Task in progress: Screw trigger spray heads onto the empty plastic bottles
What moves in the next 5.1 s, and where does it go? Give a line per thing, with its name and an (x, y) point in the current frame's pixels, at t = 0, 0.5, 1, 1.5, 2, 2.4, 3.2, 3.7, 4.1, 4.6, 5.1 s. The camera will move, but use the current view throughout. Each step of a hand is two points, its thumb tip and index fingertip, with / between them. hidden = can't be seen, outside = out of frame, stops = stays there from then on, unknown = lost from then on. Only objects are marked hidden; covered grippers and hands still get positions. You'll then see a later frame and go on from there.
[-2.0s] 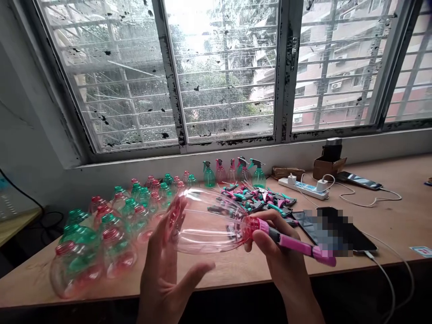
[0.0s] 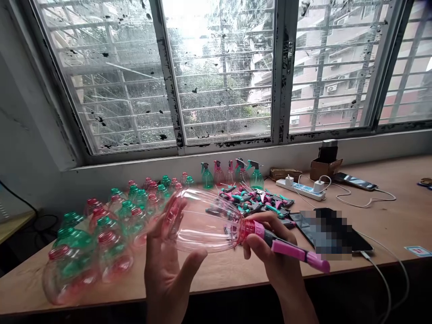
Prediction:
clear pink plastic bottle: (201, 221) (199, 221) (204, 224) (199, 225) (205, 219) (207, 220) (215, 217) (210, 232) (210, 222) (198, 230) (198, 232)
pink and grey trigger spray head: (285, 247) (283, 249) (289, 244) (282, 243) (285, 235) (286, 237) (293, 232) (295, 238) (296, 237) (273, 253) (272, 246)
left hand: (202, 237)/(174, 208) (199, 246)/(175, 210) (200, 254)/(172, 213) (195, 247)/(169, 210) (204, 241)/(177, 205) (194, 249)/(174, 216) (193, 244)/(181, 217) (175, 250)/(172, 239) (177, 242)/(172, 230) (170, 226)/(187, 208) (169, 245)/(177, 203)
right hand: (244, 238)/(248, 225) (241, 242)/(247, 225) (250, 236)/(250, 223) (245, 237)/(245, 225) (253, 227)/(249, 221) (250, 230)/(250, 220) (261, 223)/(257, 221) (257, 232)/(254, 224) (260, 229)/(254, 223) (233, 241)/(241, 230) (235, 238)/(240, 228)

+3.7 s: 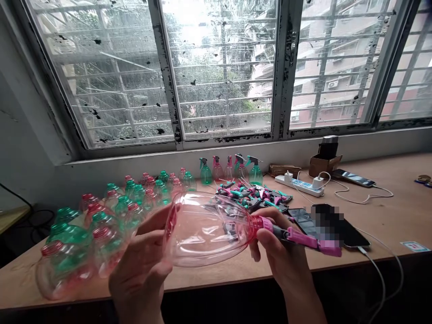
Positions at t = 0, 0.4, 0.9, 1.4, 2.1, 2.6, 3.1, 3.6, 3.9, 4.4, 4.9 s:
clear pink plastic bottle: (207, 229) (208, 219) (195, 227) (195, 230) (194, 239) (192, 250) (190, 255) (194, 246) (194, 238) (195, 243) (193, 248)
pink and grey trigger spray head: (296, 236) (297, 234) (272, 251) (272, 243) (271, 239) (280, 258) (283, 258) (268, 225) (273, 247) (274, 228) (274, 238)
left hand: (170, 249)/(168, 237) (173, 240)/(167, 228) (166, 224)/(183, 204) (164, 244)/(173, 199) (163, 259)/(168, 203) (122, 267)/(167, 208) (108, 274)/(166, 214) (162, 251)/(174, 209) (138, 232)/(180, 204) (161, 249)/(165, 203) (157, 260)/(161, 205)
right hand: (256, 229)/(253, 221) (259, 227)/(254, 220) (232, 239)/(240, 226) (233, 235)/(239, 225) (237, 233)/(240, 229) (233, 252)/(240, 233) (233, 248)/(239, 232) (238, 226)/(236, 232) (230, 241)/(236, 231) (243, 231)/(241, 229) (237, 241)/(240, 236)

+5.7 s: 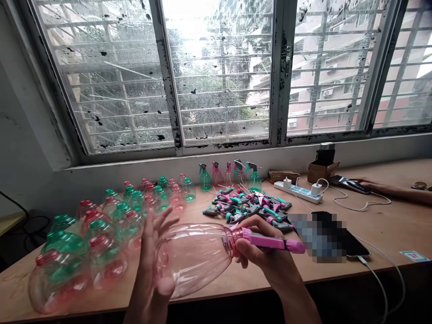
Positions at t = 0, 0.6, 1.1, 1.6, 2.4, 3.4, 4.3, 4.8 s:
clear pink plastic bottle: (194, 258) (201, 258) (193, 260) (189, 268) (191, 264) (185, 260) (184, 260) (183, 255)
pink and grey trigger spray head: (269, 241) (281, 238) (281, 266) (275, 252) hidden (269, 268) (263, 248) (267, 260)
left hand: (153, 285)/(150, 205) (209, 279)/(165, 218) (140, 264)/(173, 211) (106, 319)/(169, 222) (140, 278)/(171, 222) (142, 258)/(160, 219) (153, 271)/(156, 227) (145, 263)/(156, 217)
right hand: (235, 245)/(238, 237) (248, 242)/(247, 241) (236, 263)/(240, 245) (238, 257)/(239, 247) unknown

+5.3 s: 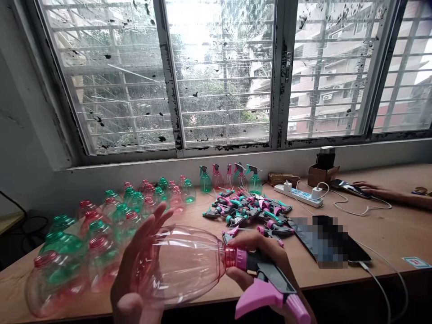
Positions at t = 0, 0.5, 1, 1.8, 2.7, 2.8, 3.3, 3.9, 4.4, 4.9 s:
pink and grey trigger spray head: (269, 283) (270, 263) (265, 253) (273, 258) (276, 275) (275, 275) (275, 271) (271, 261) (270, 268) (271, 274)
left hand: (124, 286)/(152, 220) (150, 275)/(161, 220) (152, 273)/(162, 222) (149, 290)/(159, 220) (141, 284)/(158, 219) (138, 280)/(158, 218) (139, 286)/(160, 218) (144, 283)/(157, 222) (151, 269)/(160, 218) (141, 271)/(159, 213)
right hand: (223, 274)/(229, 249) (229, 261)/(233, 247) (230, 257)/(232, 246) (235, 257)/(235, 249) (229, 267)/(234, 245) (227, 266)/(233, 245) (229, 261)/(234, 246) (233, 264)/(233, 249) (227, 269)/(230, 249) (226, 267)/(231, 249)

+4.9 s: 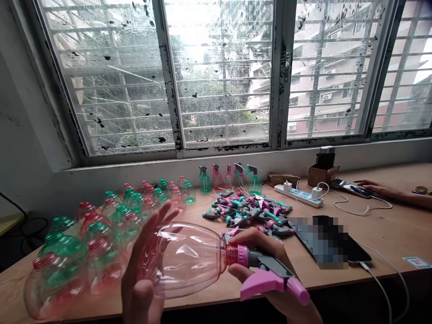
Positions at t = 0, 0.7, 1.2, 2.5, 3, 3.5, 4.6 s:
clear pink plastic bottle: (184, 259) (186, 261) (189, 265) (200, 246) (207, 225) (211, 221) (206, 227)
pink and grey trigger spray head: (270, 275) (269, 268) (270, 257) (278, 248) (276, 241) (275, 225) (279, 251)
left hand: (139, 274)/(157, 214) (140, 290)/(155, 217) (160, 285)/(160, 222) (180, 260)/(170, 211) (190, 240)/(180, 210) (191, 238)/(179, 220) (182, 244)/(159, 219)
right hand: (225, 269)/(230, 250) (230, 269)/(232, 247) (233, 257)/(233, 248) (243, 244)/(239, 242) (243, 245)/(245, 232) (246, 227)/(247, 235) (245, 243)/(246, 243)

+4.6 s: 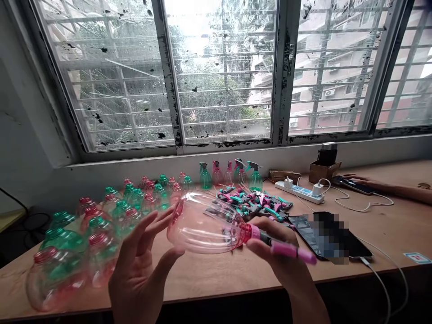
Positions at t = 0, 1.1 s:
clear pink plastic bottle: (206, 223) (191, 245)
pink and grey trigger spray head: (280, 247) (263, 263)
left hand: (182, 240)/(157, 214) (158, 237)/(172, 210)
right hand: (246, 239)/(246, 239) (227, 263)/(231, 232)

